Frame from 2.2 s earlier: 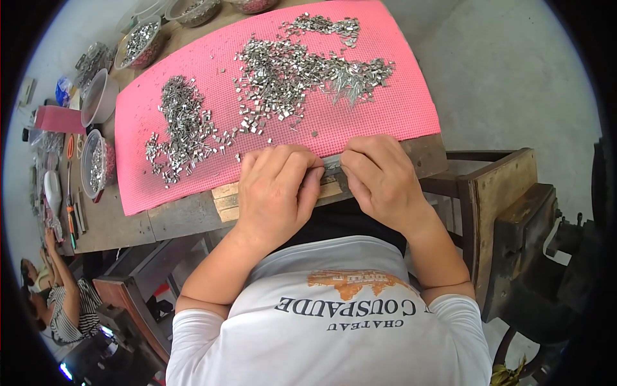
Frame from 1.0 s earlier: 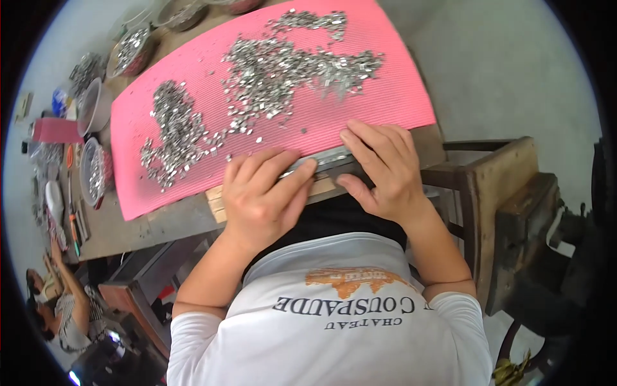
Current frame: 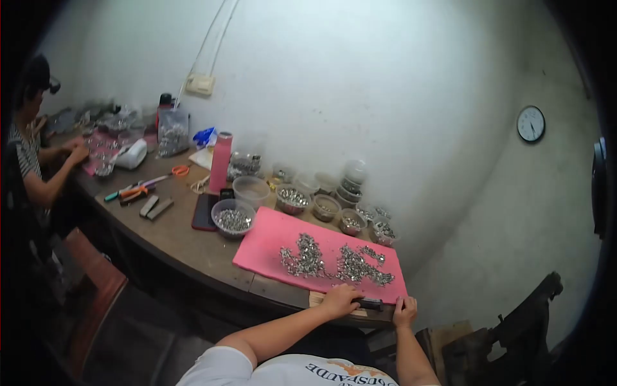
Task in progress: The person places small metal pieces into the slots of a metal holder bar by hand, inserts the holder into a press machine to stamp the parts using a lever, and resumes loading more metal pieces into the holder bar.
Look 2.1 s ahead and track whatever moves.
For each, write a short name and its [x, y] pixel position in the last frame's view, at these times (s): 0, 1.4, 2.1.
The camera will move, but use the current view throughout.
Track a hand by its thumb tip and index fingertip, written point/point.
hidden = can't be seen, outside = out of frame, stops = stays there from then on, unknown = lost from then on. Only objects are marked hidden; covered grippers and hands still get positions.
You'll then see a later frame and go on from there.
hinged metal holder bar: [366, 303] [388, 326] [454, 342]
left hand: [357, 306]/[361, 296] [383, 322]/[396, 311] [433, 357]/[453, 337]
right hand: [399, 299]/[399, 300] [396, 331]/[379, 334] [451, 351]/[438, 349]

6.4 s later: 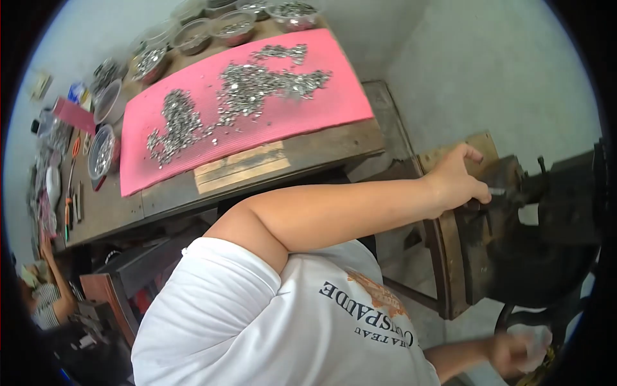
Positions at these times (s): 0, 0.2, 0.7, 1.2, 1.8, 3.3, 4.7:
hinged metal holder bar: [495, 193] [469, 185] [338, 140] [290, 147] [225, 157] [224, 137] [236, 137]
left hand: [478, 191]/[468, 156] [451, 183]/[443, 148] [328, 178]/[324, 137] [274, 165]/[277, 147] [164, 190]/[160, 173] [225, 155]/[219, 137] [235, 171]/[231, 151]
right hand: [514, 275]/[539, 285] [449, 204]/[479, 190] [328, 157]/[350, 121] [338, 125]/[330, 129] [328, 127]/[331, 128] [275, 143]/[268, 133] [312, 32]/[316, 30]

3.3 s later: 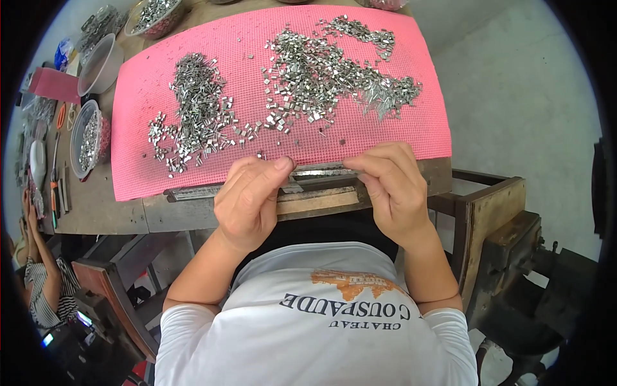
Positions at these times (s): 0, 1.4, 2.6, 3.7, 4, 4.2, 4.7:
small metal piece: hidden hidden hidden [383, 127] [368, 171] [357, 181] hidden
small metal piece: hidden hidden hidden [327, 114] [337, 164] [341, 178] hidden
left hand: [281, 173]/[286, 158] [287, 191]/[294, 174] [288, 29]/[276, 30] [321, 114]/[323, 108] [326, 170]/[329, 162] [326, 182]/[334, 175] [324, 177]/[333, 172]
right hand: [354, 174]/[352, 163] [416, 29]/[418, 28] [368, 66]/[374, 63] [389, 127]/[392, 126] [375, 169]/[382, 166] [360, 179]/[369, 174] [353, 181]/[357, 171]

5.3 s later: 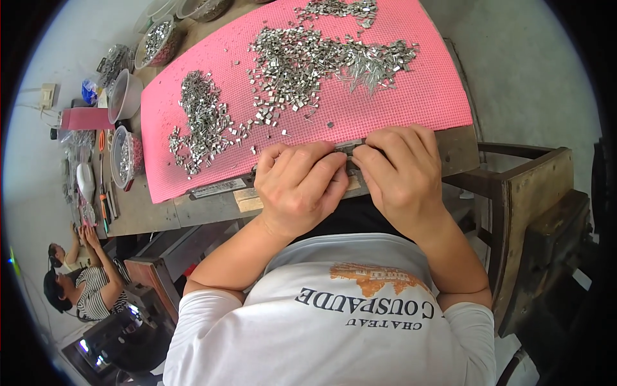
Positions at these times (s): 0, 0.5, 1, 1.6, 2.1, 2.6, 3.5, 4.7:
left hand: [333, 164]/[339, 156] [291, 53]/[284, 34] [297, 10]/[297, 3] [293, 13]/[291, 11] [295, 38]/[289, 34] [280, 131]/[276, 126] [323, 167]/[321, 160] [336, 164]/[335, 152]
right hand: [363, 163]/[362, 151] [365, 82]/[371, 78] [332, 24]/[322, 23] [330, 20]/[324, 19] [324, 21]/[325, 18] [326, 19]/[330, 16] [363, 159]/[362, 158] [362, 161]/[357, 154]

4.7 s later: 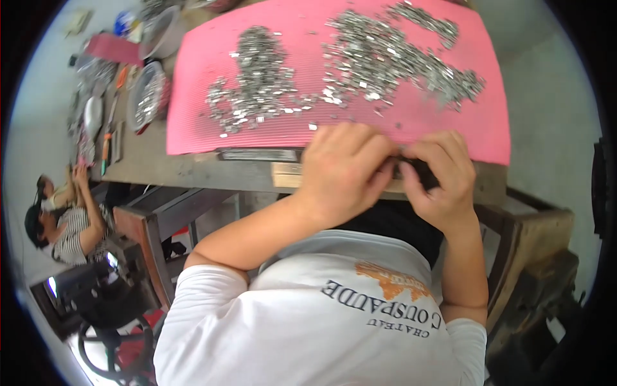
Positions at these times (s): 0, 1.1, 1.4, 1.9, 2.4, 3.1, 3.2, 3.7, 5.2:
left hand: [380, 161]/[387, 150] [228, 145]/[236, 138] [223, 145]/[227, 141] [221, 141]/[220, 135] [224, 144]/[228, 135] [213, 141]/[211, 142] [208, 140]/[208, 139] [224, 149]/[229, 134] [206, 140]/[205, 128]
right hand: [406, 166]/[409, 158] [356, 144]/[347, 137] [286, 127]/[276, 122] [259, 134]/[253, 127] [250, 138]/[244, 131] [240, 138]/[237, 137] [244, 133]/[232, 131] [244, 121]/[231, 117] [234, 133]/[229, 131]

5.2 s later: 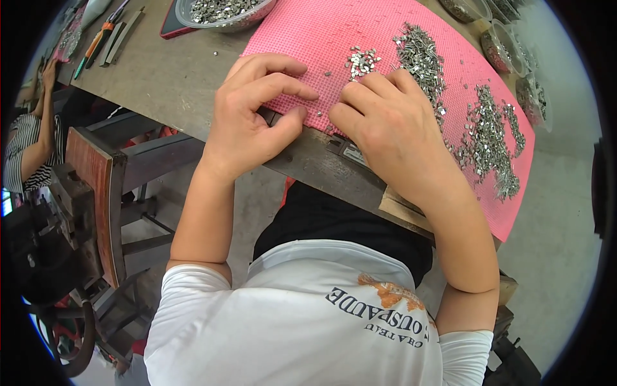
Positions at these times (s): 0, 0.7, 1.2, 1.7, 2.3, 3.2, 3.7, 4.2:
small metal piece: hidden [419, 130] [440, 155] [446, 168] [465, 190] hidden hidden hidden
left hand: [293, 107]/[308, 94] [314, 112]/[309, 98] [300, 111]/[303, 99] [327, 114]/[325, 104] [310, 108]/[317, 99] [394, 160]/[400, 155] [423, 197]/[436, 196] [426, 198]/[439, 197]
right hand: [351, 126]/[344, 119] [425, 134]/[429, 129] [442, 160]/[447, 154] [447, 172]/[453, 169] [467, 193]/[471, 191] [445, 212]/[453, 213] [444, 211]/[446, 217] [442, 210]/[451, 209]

